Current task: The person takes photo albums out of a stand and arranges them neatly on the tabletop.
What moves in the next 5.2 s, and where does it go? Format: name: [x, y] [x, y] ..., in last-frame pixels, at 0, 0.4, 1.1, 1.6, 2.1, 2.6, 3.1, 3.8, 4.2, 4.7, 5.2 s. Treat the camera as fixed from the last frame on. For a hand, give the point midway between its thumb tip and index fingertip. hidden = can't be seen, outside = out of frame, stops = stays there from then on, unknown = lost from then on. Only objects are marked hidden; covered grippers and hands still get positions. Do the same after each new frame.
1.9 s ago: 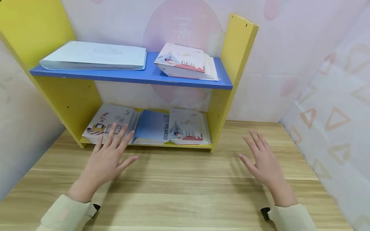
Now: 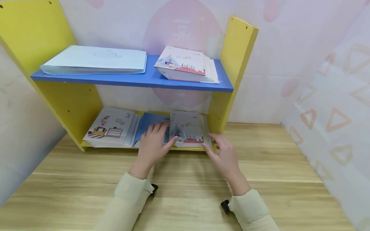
left hand: [169, 130] [169, 128] [166, 133] [167, 136] stops
right hand: [200, 139] [195, 136] [194, 138] [193, 140] [193, 141] stops

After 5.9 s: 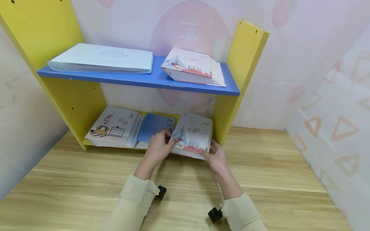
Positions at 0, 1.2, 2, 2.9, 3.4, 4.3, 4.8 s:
white photo album with tent illustration: [193, 134] [193, 129] [192, 126] [185, 126] [182, 127] [171, 130] [166, 132]
left hand: [171, 138] [170, 133] [169, 129] [162, 128] [159, 130] [148, 134] [141, 136]
right hand: [200, 144] [202, 139] [202, 138] [196, 138] [193, 140] [183, 143] [176, 147]

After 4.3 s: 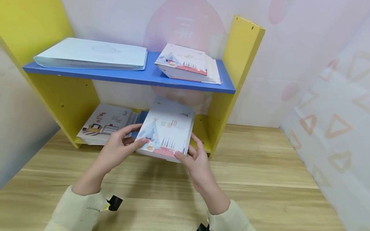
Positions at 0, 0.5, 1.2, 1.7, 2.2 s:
white photo album with tent illustration: [166, 128] [160, 131] [146, 137] [133, 145] [119, 150]
left hand: [142, 132] [135, 134] [118, 141] [106, 149] [90, 155]
right hand: [178, 142] [171, 145] [159, 150] [146, 157] [135, 160]

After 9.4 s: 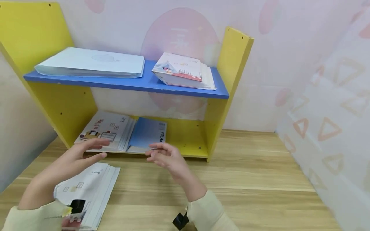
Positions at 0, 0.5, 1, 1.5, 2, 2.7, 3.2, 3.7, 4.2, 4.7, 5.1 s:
left hand: [104, 148] [121, 138] [128, 132] [128, 134] [129, 136] [129, 140] [130, 145] stops
right hand: [146, 150] [161, 137] [165, 135] [160, 140] [160, 142] [161, 144] [158, 147] [160, 146] stops

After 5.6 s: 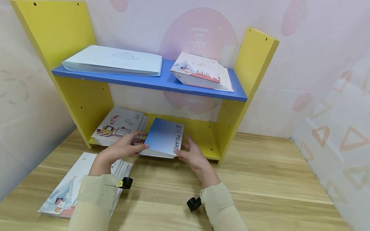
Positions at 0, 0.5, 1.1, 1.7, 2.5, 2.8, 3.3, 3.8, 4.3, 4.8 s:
blue Polaroid photo album: [164, 137] [165, 135] [167, 133] [168, 132] [167, 132] [167, 133] [168, 137] [167, 140] [164, 145] [162, 150]
left hand: [144, 140] [144, 138] [145, 135] [145, 135] [144, 135] [144, 138] [144, 141] [143, 145] [141, 151] [137, 155]
right hand: [174, 142] [176, 139] [178, 137] [179, 135] [178, 136] [178, 137] [179, 141] [179, 144] [176, 149] [174, 154]

